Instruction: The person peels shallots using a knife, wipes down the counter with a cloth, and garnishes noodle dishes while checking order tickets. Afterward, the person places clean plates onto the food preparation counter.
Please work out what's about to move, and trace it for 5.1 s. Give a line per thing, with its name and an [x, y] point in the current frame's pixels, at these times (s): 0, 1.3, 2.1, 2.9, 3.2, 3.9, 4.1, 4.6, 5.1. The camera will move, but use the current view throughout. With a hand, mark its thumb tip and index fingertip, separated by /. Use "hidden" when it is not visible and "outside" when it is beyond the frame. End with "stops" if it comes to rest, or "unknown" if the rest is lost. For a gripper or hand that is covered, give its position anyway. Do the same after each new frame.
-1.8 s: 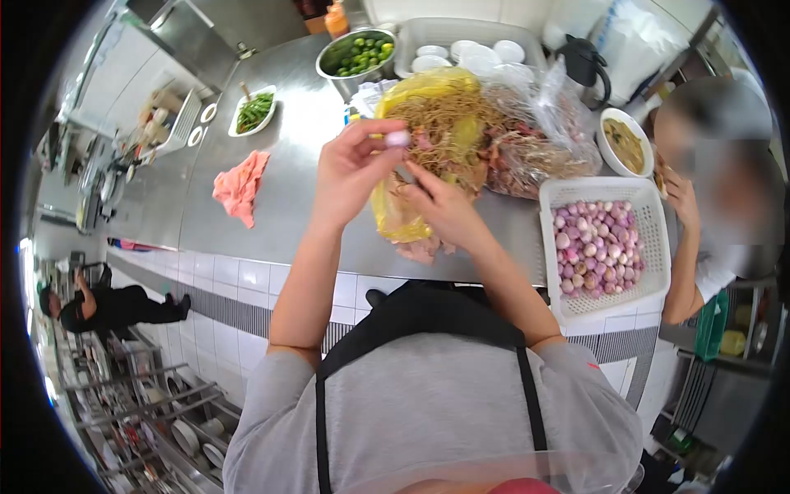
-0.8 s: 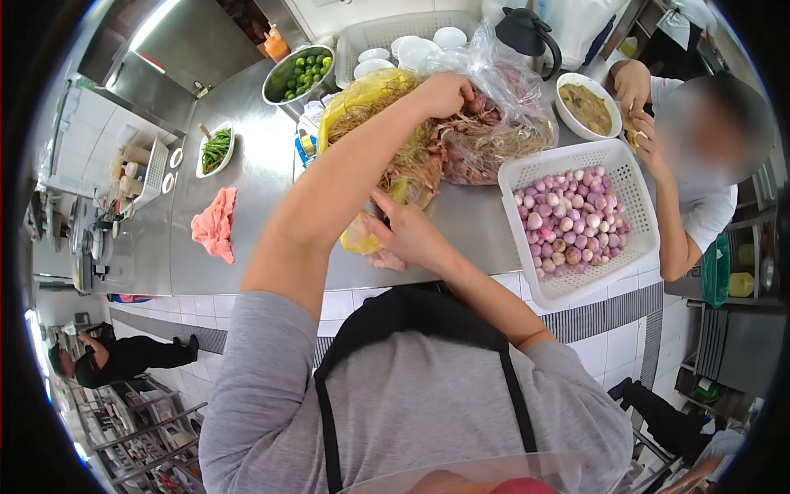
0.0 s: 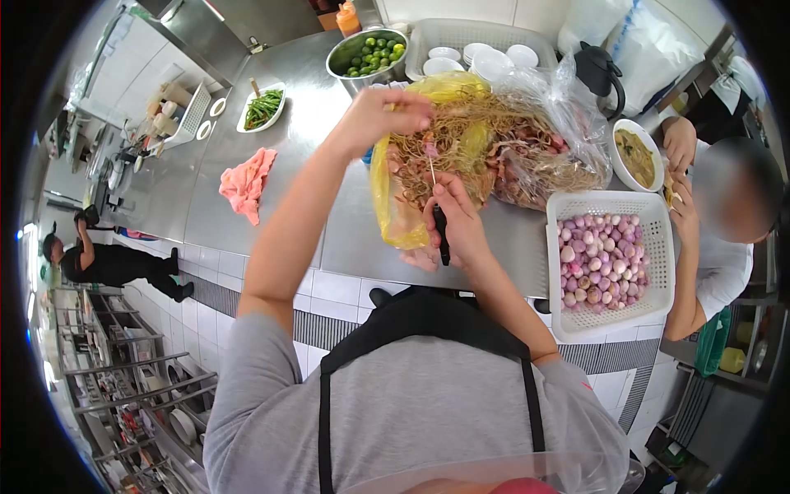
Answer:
black-handled paring knife: [438, 207] [432, 189] [423, 200] [430, 192] [446, 189] [444, 189] [431, 196] [441, 193] [425, 200]
small pale purple shallot: [422, 121] [407, 159] [399, 152] [412, 151] [393, 151] stops
left hand: [427, 118]/[428, 103] [398, 156]/[404, 142] [401, 156]/[395, 139] [402, 151]/[406, 136] [394, 155]/[391, 138] [386, 156]/[393, 136] [390, 155]/[396, 135] [395, 159]/[397, 136] [399, 158]/[393, 138]
right hand: [436, 184]/[426, 175] [432, 162]/[427, 162] [420, 176]/[409, 150] [436, 164]/[425, 157] [445, 160]/[434, 145] [440, 166]/[435, 141] [433, 174]/[434, 140] [435, 171]/[430, 143] [422, 181]/[416, 150]

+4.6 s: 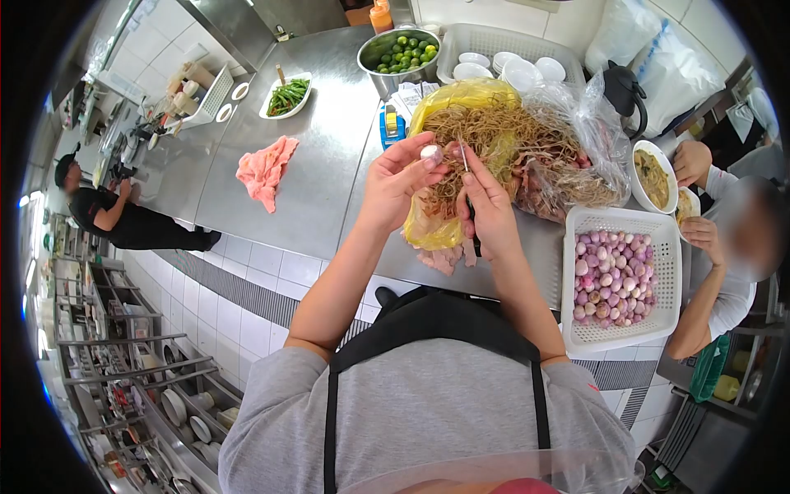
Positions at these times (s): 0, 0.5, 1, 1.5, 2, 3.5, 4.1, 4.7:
black-handled paring knife: [470, 196] [454, 202] [465, 201] [477, 200] [454, 206] [456, 197] [458, 206] [452, 207]
right hand: [467, 174]/[463, 146] [454, 182]/[449, 151] [463, 178]/[454, 151] [475, 176]/[473, 147] [452, 189]/[450, 155] [457, 183]/[450, 154] [456, 186]/[446, 159] [452, 193]/[448, 159]

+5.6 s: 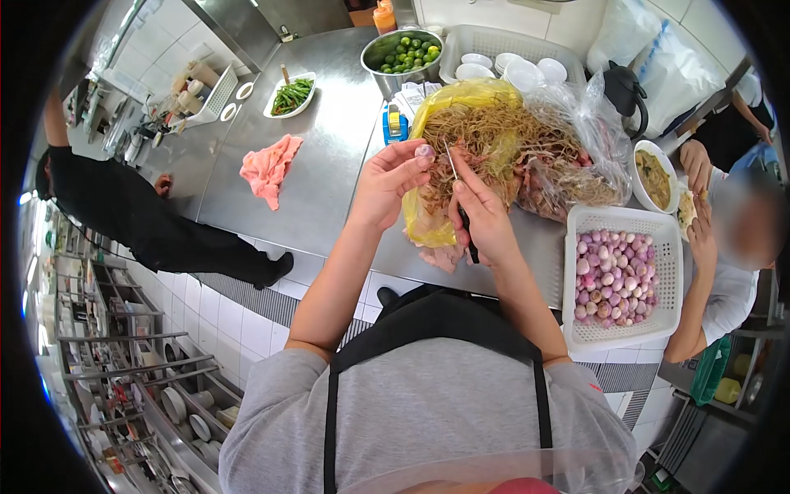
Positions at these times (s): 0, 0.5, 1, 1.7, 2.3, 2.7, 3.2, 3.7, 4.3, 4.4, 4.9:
black-handled paring knife: [460, 201] [466, 208] [459, 223] [462, 241] [453, 207] [450, 205] [453, 205] [451, 206] [452, 197] [456, 196] [470, 196]
left hand: [421, 154]/[423, 140] [439, 157]/[434, 149] [607, 175]/[607, 160] [578, 147]/[579, 144] [424, 150]/[428, 135] [435, 171]/[434, 150] [417, 161]/[427, 141] [419, 159]/[422, 137] [435, 167]/[434, 144] [426, 157]/[431, 141] [417, 156]/[419, 136]
right hand: [457, 184]/[453, 152] [464, 179]/[455, 161] [459, 190]/[446, 191] [464, 208]/[458, 192] [457, 184]/[449, 157] [454, 176]/[442, 167] [458, 180]/[448, 174] [451, 182]/[444, 159] [455, 169]/[445, 164] [461, 170]/[451, 165] [470, 170]/[460, 157]

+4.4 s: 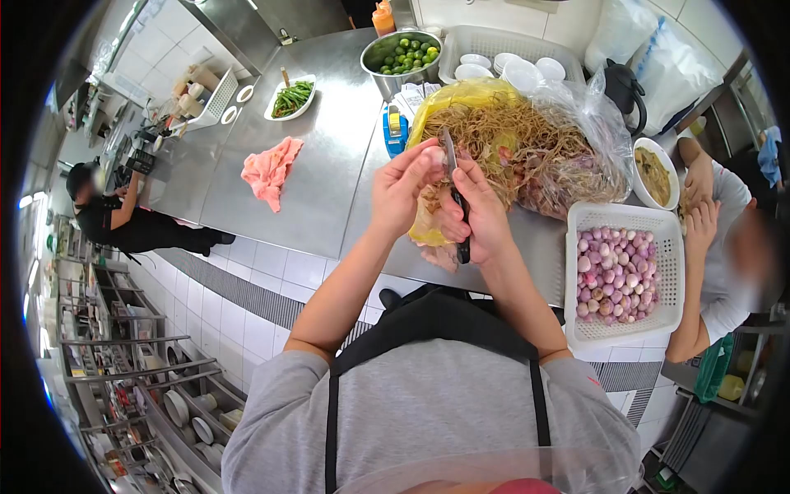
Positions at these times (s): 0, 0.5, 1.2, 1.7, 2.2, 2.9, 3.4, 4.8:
pinkish-white shallot: [434, 157] [418, 151] [438, 156] [433, 154] [436, 152] [437, 156] [432, 153] [429, 158]
right hand: [461, 168]/[451, 164] [470, 169]/[460, 156] [462, 183]/[456, 151] [464, 176]/[460, 149] [457, 181]/[451, 150] [456, 181]/[449, 151] [470, 176]/[460, 149] [466, 181]/[462, 150]

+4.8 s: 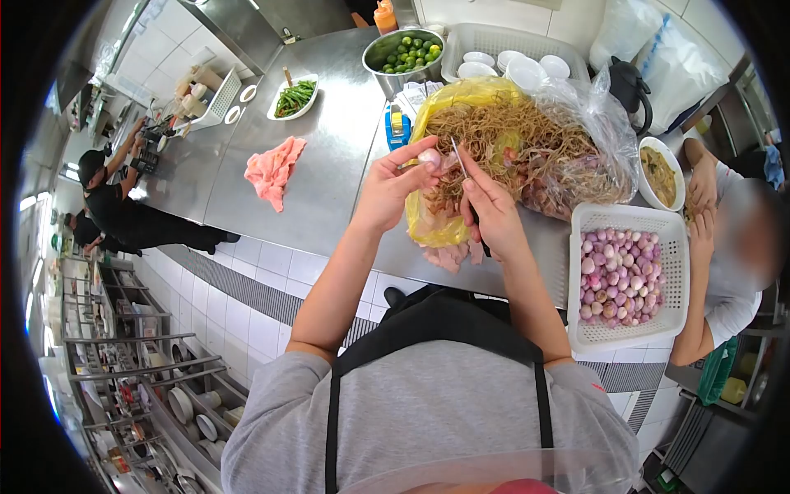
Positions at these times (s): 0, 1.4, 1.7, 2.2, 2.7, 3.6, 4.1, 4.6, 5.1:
black-handled paring knife: [470, 194] [455, 202] [463, 204] [467, 197] hidden hidden [472, 223] [476, 205] [483, 190]
long-stalked purple shallot: hidden hidden hidden hidden hidden hidden [478, 126] [462, 153] [466, 150]
left hand: [429, 162]/[434, 141] [432, 162]/[431, 140] [428, 159]/[432, 139] [417, 158]/[427, 136] [602, 139]/[609, 143] [578, 154]/[582, 151] [472, 133]/[480, 118] [463, 161]/[461, 141] [460, 150]/[472, 135]
right hand: [467, 183]/[463, 150] [452, 185]/[444, 153] [459, 181]/[447, 153] [463, 181]/[458, 158] [458, 195]/[457, 183] [474, 207]/[474, 186] [473, 197]/[467, 172] [479, 178]/[471, 156] [492, 165]/[482, 160]

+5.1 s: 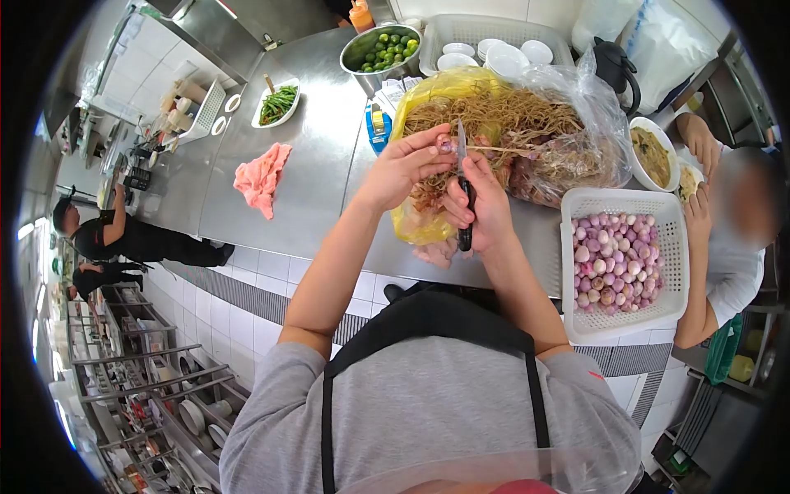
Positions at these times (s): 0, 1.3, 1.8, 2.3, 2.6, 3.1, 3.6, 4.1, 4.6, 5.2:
black-handled paring knife: [464, 184] [436, 196] [437, 194] [460, 182] [447, 188] [450, 192] [448, 190] [449, 196] [444, 199] [435, 197]
long-stalked purple shallot: [444, 144] [417, 143] [419, 153] [416, 150] [419, 149] [420, 149] [416, 149] [419, 148] [412, 145] [396, 153]
left hand: [437, 145]/[450, 128] [418, 146]/[416, 133] [408, 146]/[423, 140] [412, 157]/[415, 137] [416, 156]/[414, 134] [405, 151]/[415, 130] [413, 154]/[414, 131] [406, 147]/[414, 129] [406, 146]/[410, 125] [378, 156]/[387, 135]
right hand: [471, 158]/[461, 153] [433, 174]/[427, 144] [444, 168]/[433, 165] [469, 157]/[455, 150] [443, 173]/[445, 141] [447, 172]/[435, 145] [445, 176]/[439, 145] [446, 174]/[433, 148] [436, 181]/[425, 152] [426, 180]/[418, 152]

